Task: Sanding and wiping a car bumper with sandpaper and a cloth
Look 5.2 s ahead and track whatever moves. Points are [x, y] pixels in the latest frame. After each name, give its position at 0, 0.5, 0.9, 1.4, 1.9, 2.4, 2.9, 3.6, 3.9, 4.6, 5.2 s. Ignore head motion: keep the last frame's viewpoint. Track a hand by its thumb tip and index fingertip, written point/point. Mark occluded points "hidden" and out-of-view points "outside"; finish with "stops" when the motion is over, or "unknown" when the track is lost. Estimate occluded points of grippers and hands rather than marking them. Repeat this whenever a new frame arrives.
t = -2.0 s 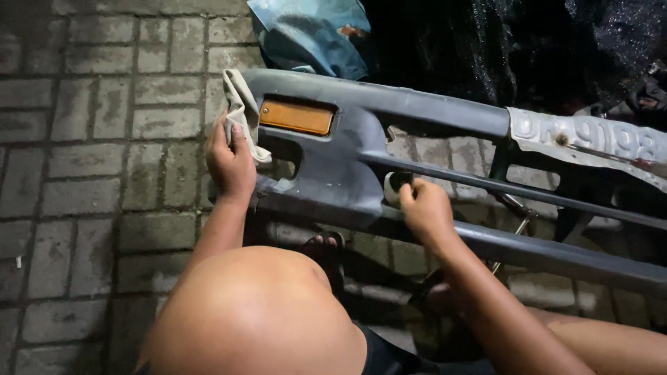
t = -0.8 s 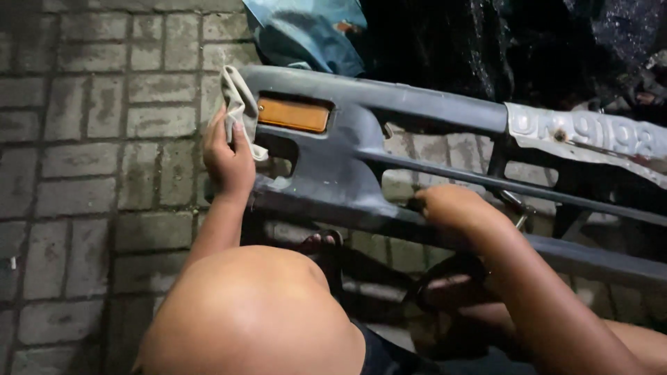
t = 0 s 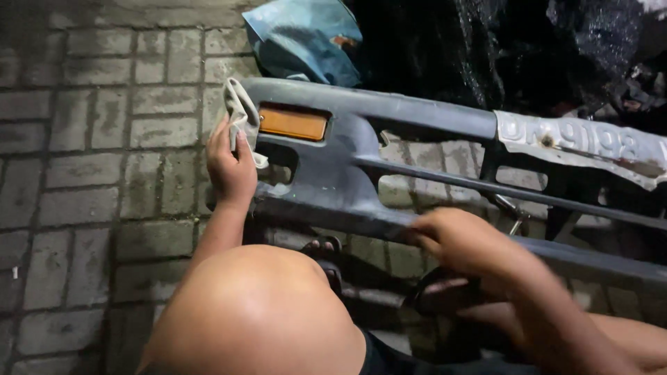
grey car bumper: [440, 177] [440, 177] [440, 177] [440, 177] [431, 179] [427, 180] [423, 183] [416, 180] [404, 171] [403, 175] [413, 172]
off-white cloth: [243, 119] [240, 122] [225, 135] [311, 105] [263, 191] [271, 190] [274, 185] [270, 188] [258, 191] [248, 213] [205, 144]
folded grey sandpaper: [413, 231] [588, 195] [518, 158] [403, 154] [462, 121] [494, 101] [505, 113] [483, 98] [465, 86] [449, 87] [414, 133]
left hand: [242, 131]/[235, 122] [255, 144]/[233, 122] [207, 132]/[209, 132] [301, 103]/[310, 76] [271, 169]/[269, 156] [313, 194]/[288, 177] [289, 214]/[273, 195] [285, 217]/[266, 200] [274, 218]/[256, 203] [269, 226]/[254, 217] [209, 126]/[198, 126]
right hand: [417, 241]/[409, 240] [585, 221]/[546, 210] [550, 160]/[504, 166] [421, 172]/[416, 170] [473, 119]/[475, 124] [507, 94]/[506, 110] [516, 113]/[519, 127] [492, 97]/[494, 102] [475, 84]/[484, 87] [459, 77]/[472, 91] [420, 139]/[420, 130]

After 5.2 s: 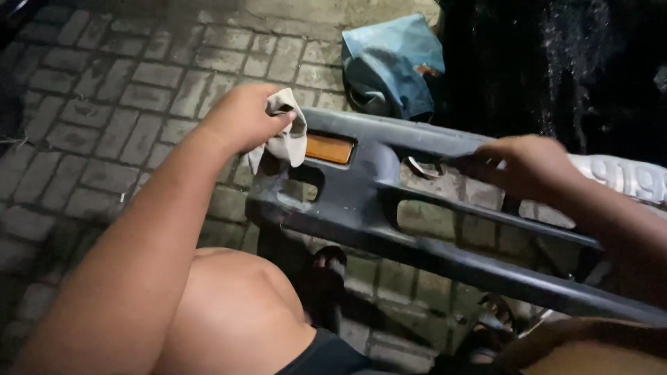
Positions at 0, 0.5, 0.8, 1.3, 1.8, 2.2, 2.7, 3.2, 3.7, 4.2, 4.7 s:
off-white cloth: [285, 130] [382, 230] [412, 179] [467, 120] [394, 117] [355, 112] [331, 107] [319, 111] [316, 126] [349, 150] [337, 185]
folded grey sandpaper: [466, 165] [435, 186] [432, 120] [394, 69] [299, 27] [319, 15] [257, 16] [245, 12] [271, 14] [305, 29] [357, 39]
left hand: [292, 117]/[284, 115] [436, 229]/[421, 218] [447, 150]/[429, 157] [417, 59]/[427, 111] [315, 26]/[298, 72] [337, 23]/[327, 71] [271, 13]/[263, 60] [253, 17]/[257, 69] [279, 27]/[289, 71] [322, 46]/[299, 87] [372, 58]/[347, 93]
right hand: [469, 171]/[473, 164] [441, 186]/[439, 193] [472, 150]/[474, 135] [477, 142]/[479, 126] [387, 132]/[397, 122] [315, 134]/[319, 128] [308, 126]/[308, 118] [262, 154]/[264, 141] [278, 165]/[274, 148] [359, 162]/[357, 152] [344, 208]/[342, 189]

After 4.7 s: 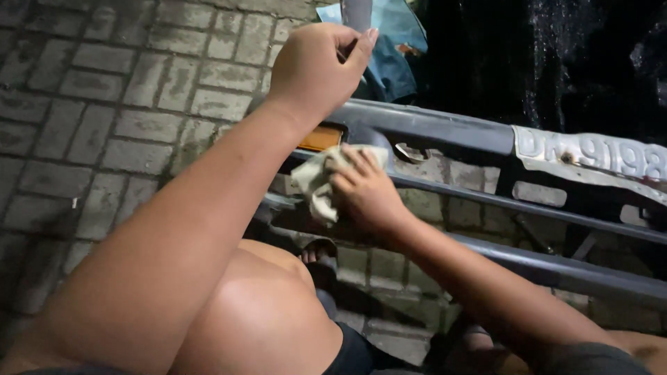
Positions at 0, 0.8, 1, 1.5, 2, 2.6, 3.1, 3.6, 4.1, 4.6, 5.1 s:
off-white cloth: [328, 179] [324, 213] [308, 211] [352, 225] [306, 219] [296, 222] [303, 220] [312, 91] [320, 148] [315, 124] [282, 81]
folded grey sandpaper: [356, 14] [381, 26] [381, 35] [336, 67] [323, 79] [334, 92] [330, 89] [287, 6] [369, 109] [463, 102] [391, 134]
left hand: [374, 35]/[345, 78] [395, 50]/[369, 86] [395, 59]/[363, 91] [336, 92]/[329, 86] [318, 101]/[304, 65] [325, 119]/[320, 84] [324, 113]/[315, 78] [293, 37]/[267, 2] [361, 144]/[359, 101] [326, 154]/[342, 117] [275, 62]/[273, 54]
right hand: [338, 203]/[334, 182] [334, 233]/[316, 224] [312, 235]/[297, 216] [358, 239]/[352, 232] [312, 247]/[305, 223] [309, 237]/[296, 210] [315, 239]/[299, 218] [319, 139]/[324, 104] [371, 123]/[371, 111] [469, 101]/[460, 98] [391, 140]/[389, 142]

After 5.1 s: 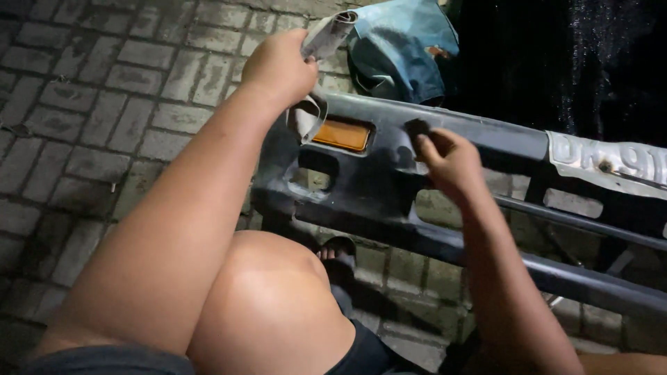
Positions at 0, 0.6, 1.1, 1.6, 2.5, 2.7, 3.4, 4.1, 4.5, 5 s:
off-white cloth: [316, 78] [295, 94] [297, 97] [302, 104] [298, 89] [251, 88] [273, 146] stops
folded grey sandpaper: [419, 134] [367, 148] [371, 148] [371, 136] [371, 149] [379, 140] [370, 137] [352, 175] [333, 164] [322, 184]
left hand: [311, 59]/[309, 51] [289, 79]/[285, 81] [294, 82]/[293, 82] [300, 85]/[300, 85] [286, 76]/[299, 63] [243, 78]/[253, 70] [271, 170]/[271, 145] stops
right hand: [419, 141]/[417, 143] [373, 164]/[366, 137] [386, 164]/[365, 152] [382, 139]/[369, 133] [387, 165]/[365, 157] [387, 160]/[367, 147] [368, 131]/[365, 122] [346, 179]/[349, 179] [350, 160]/[344, 161] [326, 185]/[325, 181]

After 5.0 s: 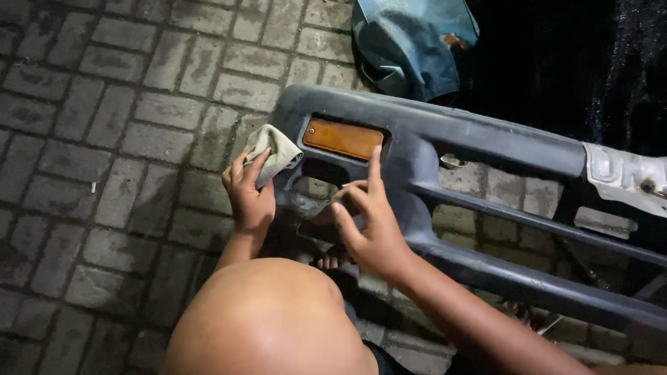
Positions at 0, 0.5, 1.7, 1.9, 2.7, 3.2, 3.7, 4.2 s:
off-white cloth: [271, 152] [271, 152] [306, 131] [304, 132] [304, 131] [305, 132] [297, 131] [272, 128]
folded grey sandpaper: [331, 206] [334, 208] [393, 121] [385, 107] [362, 135] [422, 109] hidden hidden
left hand: [268, 177]/[268, 151] [268, 176]/[269, 151] [320, 175]/[326, 143] [318, 171]/[324, 143] [311, 168]/[323, 144] [311, 165]/[323, 144] [304, 166]/[309, 142] [274, 150]/[268, 136]
right hand: [336, 208]/[334, 203] [337, 207]/[340, 205] [399, 150]/[390, 119] [380, 126]/[385, 103] [357, 145]/[360, 112] [402, 131]/[415, 102] [381, 141]/[399, 106] [335, 121]/[351, 90]

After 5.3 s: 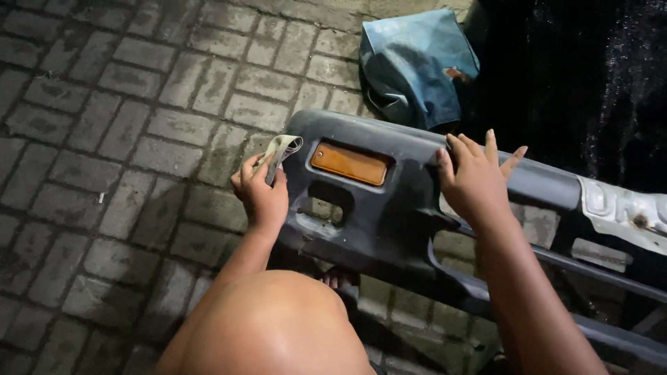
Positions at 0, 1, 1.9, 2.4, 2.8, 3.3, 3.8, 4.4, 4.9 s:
off-white cloth: [279, 153] [279, 155] [267, 170] [271, 169] [272, 169] [272, 168] [298, 208] [284, 138] [306, 139]
folded grey sandpaper: [448, 148] [360, 203] [344, 222] [315, 236] [316, 238] [317, 241] [361, 229] [377, 215] [387, 202]
left hand: [279, 172]/[274, 158] [280, 170]/[273, 161] [267, 183]/[261, 174] [270, 184]/[263, 173] [273, 185]/[265, 173] [272, 185]/[265, 175] [309, 239]/[319, 229] [288, 151]/[285, 155] [299, 156]/[308, 136]
right hand: [437, 151]/[446, 137] [340, 251]/[358, 202] [336, 282]/[334, 227] [308, 260]/[316, 222] [310, 258]/[318, 226] [328, 252]/[315, 232] [374, 230]/[360, 217] [391, 218]/[376, 205] [405, 208]/[391, 196]

